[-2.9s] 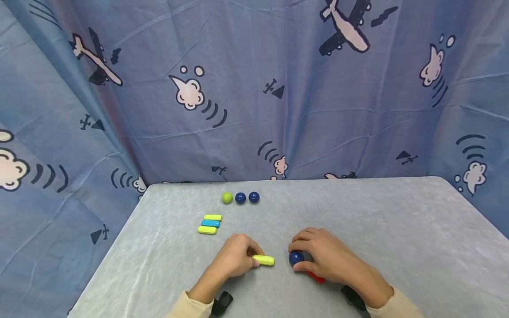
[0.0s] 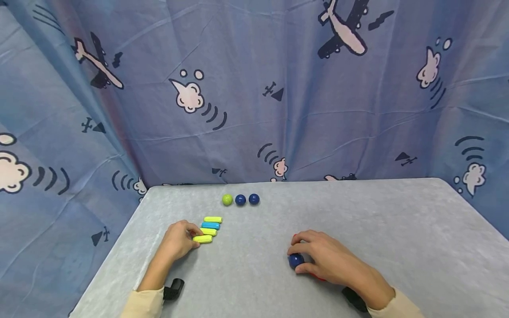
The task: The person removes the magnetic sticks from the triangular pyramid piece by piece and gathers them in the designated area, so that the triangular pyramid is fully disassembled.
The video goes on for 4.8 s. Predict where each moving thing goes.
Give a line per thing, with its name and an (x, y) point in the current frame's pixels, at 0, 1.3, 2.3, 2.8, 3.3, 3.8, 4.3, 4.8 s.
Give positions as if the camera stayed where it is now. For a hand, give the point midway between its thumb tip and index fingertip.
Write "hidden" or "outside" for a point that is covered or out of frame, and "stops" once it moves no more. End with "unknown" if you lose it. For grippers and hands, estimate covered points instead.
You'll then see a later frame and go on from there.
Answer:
red magnetic stick: hidden (282, 248) (279, 253) (276, 258) stops
red magnetic stick: (316, 276) (310, 256) hidden hidden hidden hidden hidden hidden
left hand: (210, 239) (207, 236) (256, 246) (279, 253) (280, 261) stops

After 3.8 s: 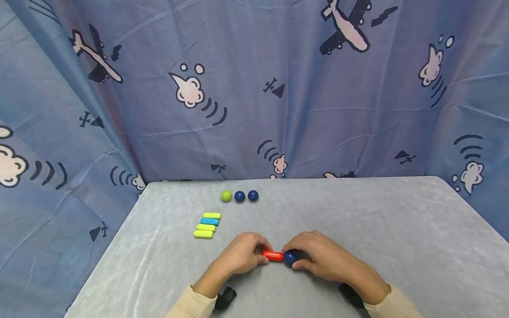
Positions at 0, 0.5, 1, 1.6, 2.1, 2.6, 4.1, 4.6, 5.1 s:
red magnetic stick: (273, 256) (273, 256) (273, 255) (272, 255) (271, 255) (261, 251) (227, 238) (212, 240) (201, 239)
left hand: (279, 257) (278, 256) (278, 255) (277, 256) (277, 255) (268, 251) (233, 240) (219, 241) (207, 239)

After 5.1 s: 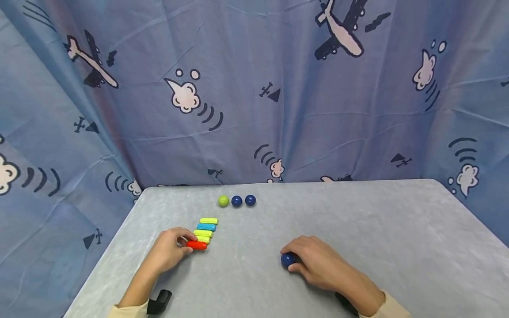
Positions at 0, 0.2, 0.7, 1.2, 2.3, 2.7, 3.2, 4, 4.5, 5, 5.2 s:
red magnetic stick: hidden hidden hidden hidden (279, 244) (276, 247) (272, 258) (268, 262) stops
left hand: (204, 245) (203, 246) (201, 248) (200, 247) (202, 244) (207, 240) (262, 252) (273, 263) stops

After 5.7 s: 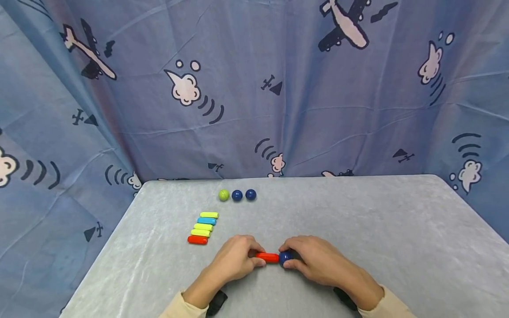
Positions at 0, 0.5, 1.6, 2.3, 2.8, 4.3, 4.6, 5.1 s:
red magnetic stick: (267, 258) (267, 259) (267, 258) (258, 255) (245, 255) (193, 242) (193, 245) (193, 248)
left hand: (274, 258) (274, 259) (274, 257) (266, 257) (252, 255) (200, 243) (199, 246) (198, 250)

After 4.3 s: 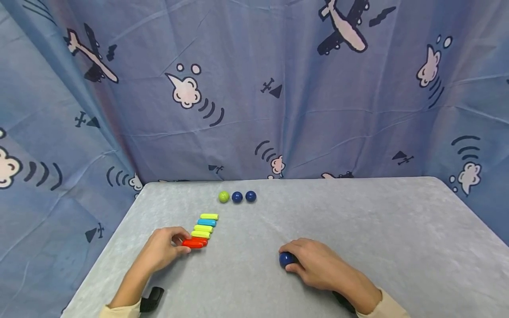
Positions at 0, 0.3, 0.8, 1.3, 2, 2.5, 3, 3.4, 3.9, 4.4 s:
dark blue magnetic ball: (287, 261) (287, 261) (287, 261) (287, 261) (286, 260) (285, 261) (284, 261) (281, 252) (274, 229) (273, 211)
right hand: (291, 259) (292, 258) (291, 259) (291, 259) (290, 260) (290, 261) (289, 261) (286, 251) (280, 229) (278, 212)

